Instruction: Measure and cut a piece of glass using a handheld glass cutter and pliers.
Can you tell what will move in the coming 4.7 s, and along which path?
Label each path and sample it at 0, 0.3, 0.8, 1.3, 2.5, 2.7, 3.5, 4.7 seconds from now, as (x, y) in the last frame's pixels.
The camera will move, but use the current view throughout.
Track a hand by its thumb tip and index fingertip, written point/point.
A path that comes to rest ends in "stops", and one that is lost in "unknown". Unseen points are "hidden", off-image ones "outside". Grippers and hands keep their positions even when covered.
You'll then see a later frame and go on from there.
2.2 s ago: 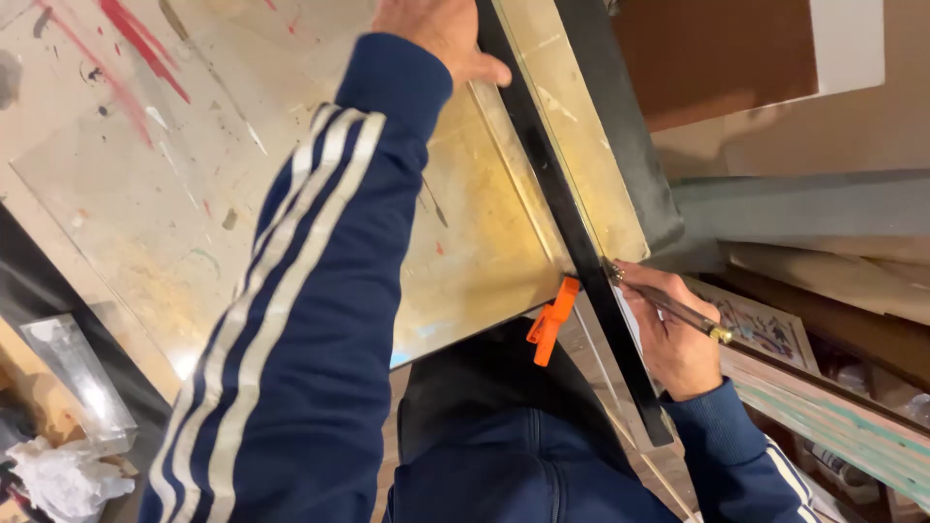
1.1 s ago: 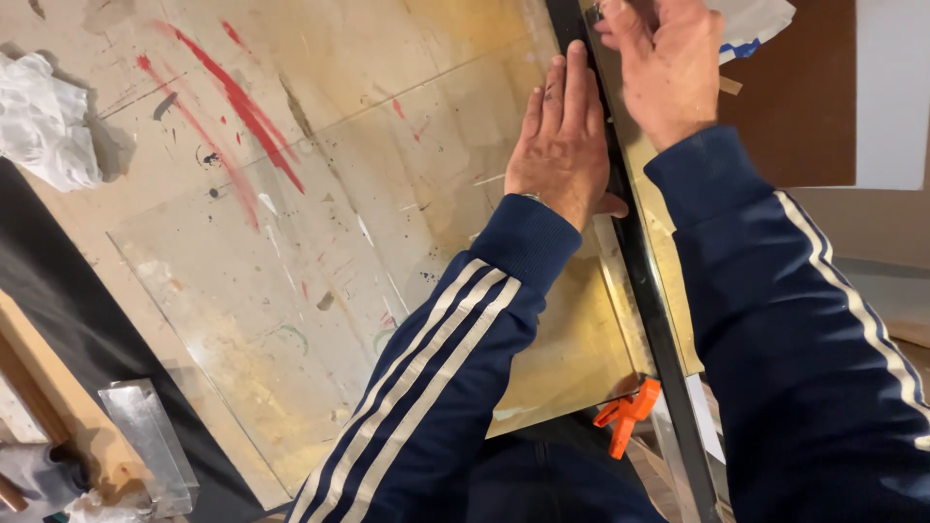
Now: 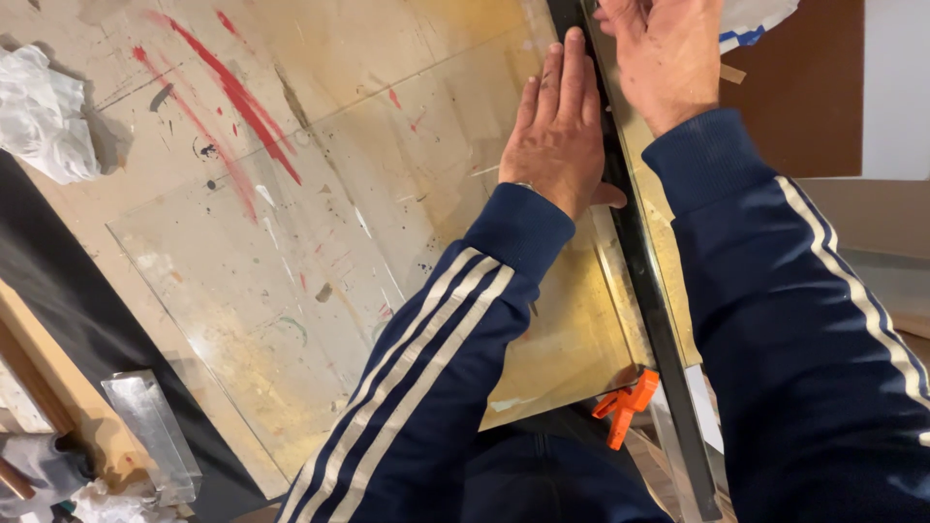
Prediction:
glass cutter with brass end: (664, 79) (706, 122) (753, 464) (816, 459) (745, 391) (723, 317) (629, 5) outside
left hand: (622, 206)/(583, 57) (619, 203)/(580, 54) (598, 186)/(565, 74) (585, 146)/(549, 108) unknown
right hand: outside (647, 134)/(657, 128) (718, 450)/(718, 431) (773, 437)/(771, 423) (699, 370)/(701, 356) (677, 303)/(678, 288) (612, 5)/outside outside

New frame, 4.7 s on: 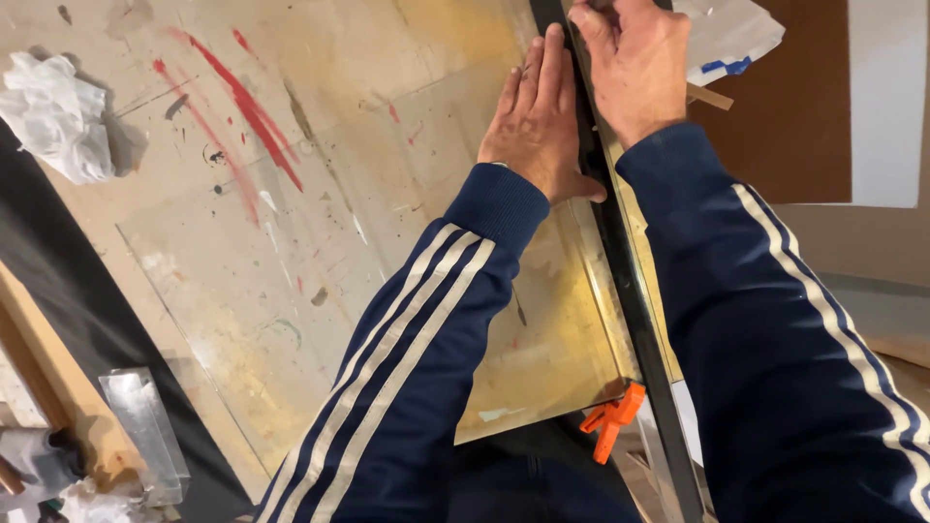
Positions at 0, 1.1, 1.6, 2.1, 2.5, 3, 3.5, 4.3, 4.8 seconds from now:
left hand: (601, 197)/(561, 49) (599, 198)/(560, 50) (601, 196)/(582, 118) (619, 252)/(579, 116) stops
right hand: (583, 12)/(588, 1) (573, 7)/(583, 6) (570, 6)/(581, 4) (579, 9)/(584, 8) (581, 2)/(587, 15) (603, 10)/(593, 21) (597, 7)/(588, 26) (597, 19)/(584, 34) (592, 8)/(583, 26)

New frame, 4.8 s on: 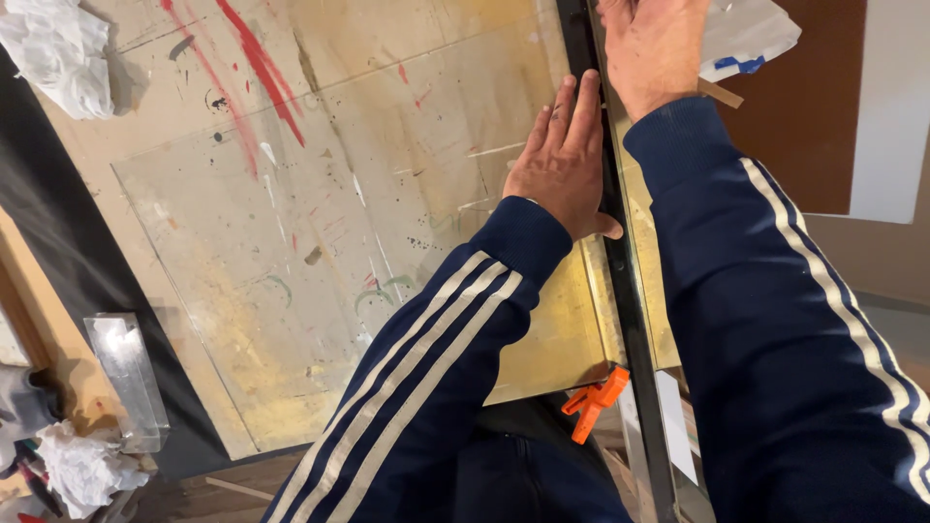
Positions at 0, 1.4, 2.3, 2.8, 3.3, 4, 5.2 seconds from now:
glass cutter with brass end: hidden (713, 392) (730, 489) (706, 488) (724, 495) (656, 487) (555, 462)
orange spring clamp: (596, 401) (596, 401) (596, 401) (601, 397) (615, 396) (343, 513) (179, 514)
long black straightedge: (619, 256) (619, 256) (619, 256) (620, 265) (660, 267) (548, 298) (313, 387)
clear plastic case: (126, 381) (126, 381) (126, 381) (126, 381) (126, 381) (126, 381) (146, 356)
left hand: (617, 240)/(590, 96) (622, 232)/(588, 88) (627, 224)/(608, 102) (610, 452)/(581, 389) (608, 422)/(583, 414) (383, 498)/(361, 480) (180, 394)/(83, 388)
right hand: outside/(603, 3) (679, 385)/(678, 375) (706, 482)/(705, 466) (685, 480)/(682, 468) (695, 477)/(694, 475) (615, 481)/(616, 474) (485, 474)/(478, 452)

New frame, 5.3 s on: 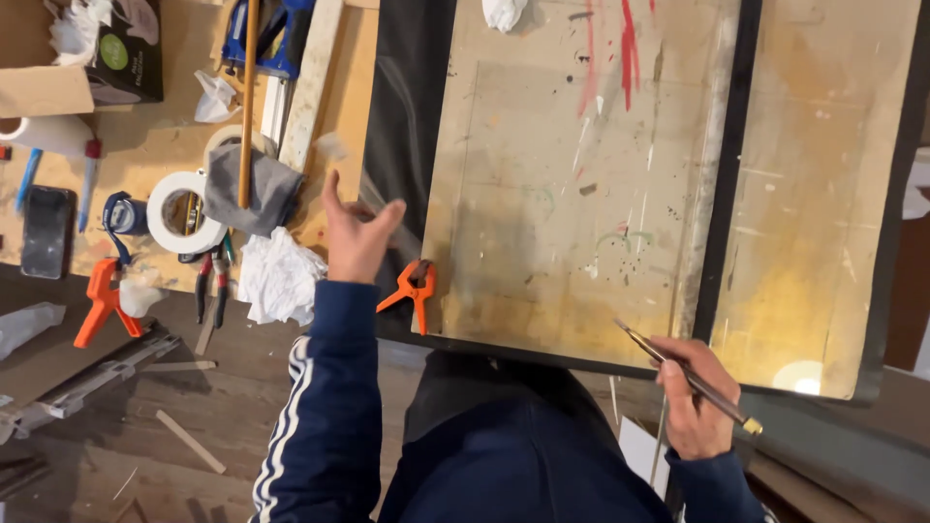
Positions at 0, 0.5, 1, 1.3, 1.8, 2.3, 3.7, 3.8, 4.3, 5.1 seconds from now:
glass cutter with brass end: (692, 379) (503, 339) (435, 280) (397, 198) (378, 177) stops
clear plastic case: (356, 182) (422, 231) (431, 248) (401, 203) (383, 177) stops
crumpled white rag: (280, 276) (280, 276) (280, 276) (280, 276) (307, 272) (272, 230) (336, 236) stops
small stained tissue wad: (80, 29) (80, 29) (80, 29) (80, 29) (80, 29) (80, 29) (80, 29) (80, 29) (80, 29) outside
left hand: (402, 208)/(349, 174) (407, 210)/(429, 214) (412, 230)/(449, 224) (415, 222)/(388, 172) (290, 254)/(280, 240) (244, 242)/(262, 226) (513, 219)/(528, 207) (501, 273)/(510, 261) (101, 15)/(108, 7) outside
right hand: (667, 362)/(663, 345) (493, 332)/(493, 315) (434, 316)/(453, 291) (439, 322)/(450, 303) (443, 327)/(449, 317) (419, 331)/(426, 321) (470, 394)/(476, 386) (464, 385)/(467, 375) (446, 358)/(452, 349) (430, 339)/(440, 331)

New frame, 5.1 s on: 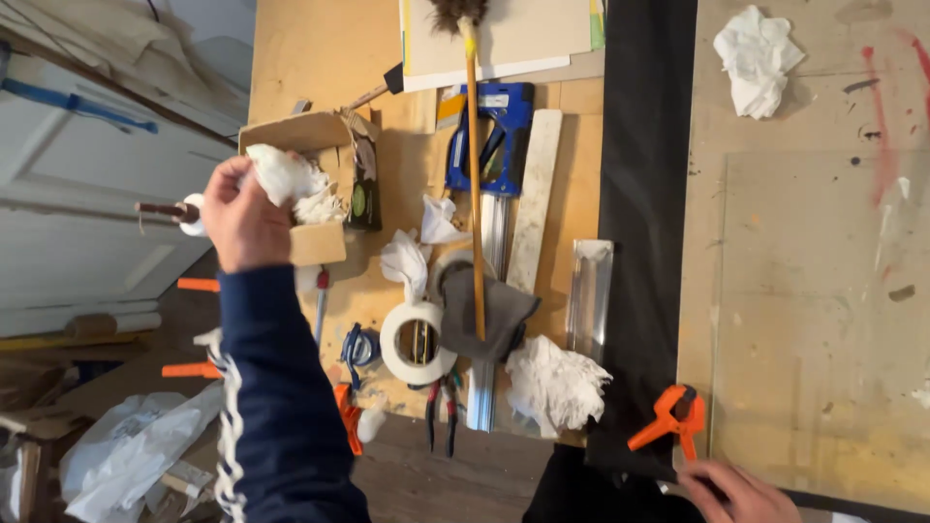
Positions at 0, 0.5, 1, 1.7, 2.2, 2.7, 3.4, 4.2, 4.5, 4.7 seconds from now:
small stained tissue wad: (282, 173) (729, 478) outside outside outside outside outside outside outside (509, 471)
left hand: (264, 169)/(253, 159) (728, 488)/(745, 481) (889, 498)/(887, 448) outside outside outside outside outside outside (527, 507)/(516, 503)
right hand: (683, 477)/(690, 466) (741, 472)/(718, 464) outside outside outside outside outside outside outside outside

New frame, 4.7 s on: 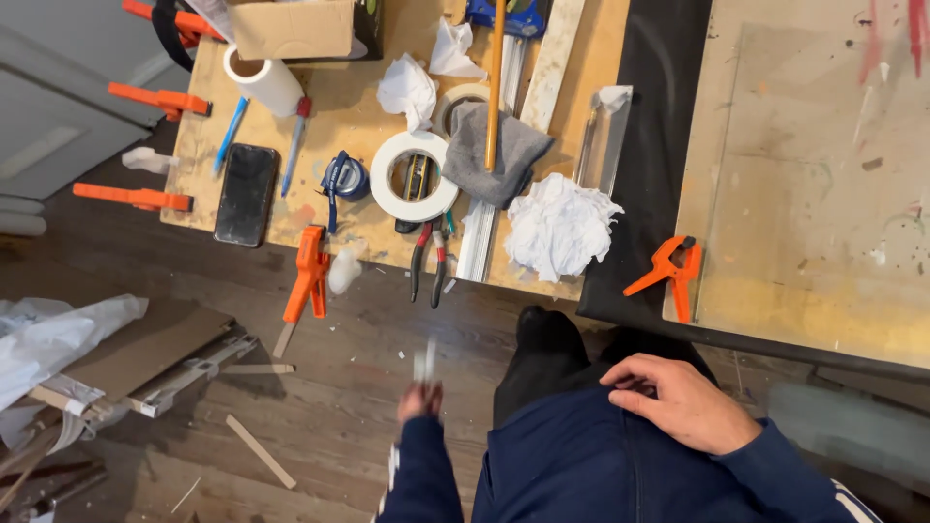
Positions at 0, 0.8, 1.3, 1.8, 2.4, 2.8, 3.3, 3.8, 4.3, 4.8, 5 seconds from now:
long black straightedge: outside outside outside outside outside outside outside outside outside (883, 275) (854, 271)
clear glass sheet: (828, 196) (828, 196) (828, 196) (828, 196) (828, 196) (789, 220) (806, 233) (843, 239) (836, 228) (808, 224) (778, 217)
red and black handled pliers: (429, 256) (429, 256) (422, 242) (408, 350) outside outside outside outside outside outside outside
left hand: (436, 395)/(426, 391) (457, 371)/(451, 369) (395, 268)/(426, 276) (387, 373)/(404, 381) (687, 346)/(682, 322) (632, 215)/(596, 198) (639, 197)/(621, 200) (670, 204)/(660, 204) (676, 206)/(663, 194) (641, 220)/(629, 195) (632, 208)/(608, 192)
right hand: (615, 398)/(605, 382) (596, 410)/(602, 399) (587, 416)/(588, 400) (603, 430)/(603, 418) outside outside outside outside outside outside outside

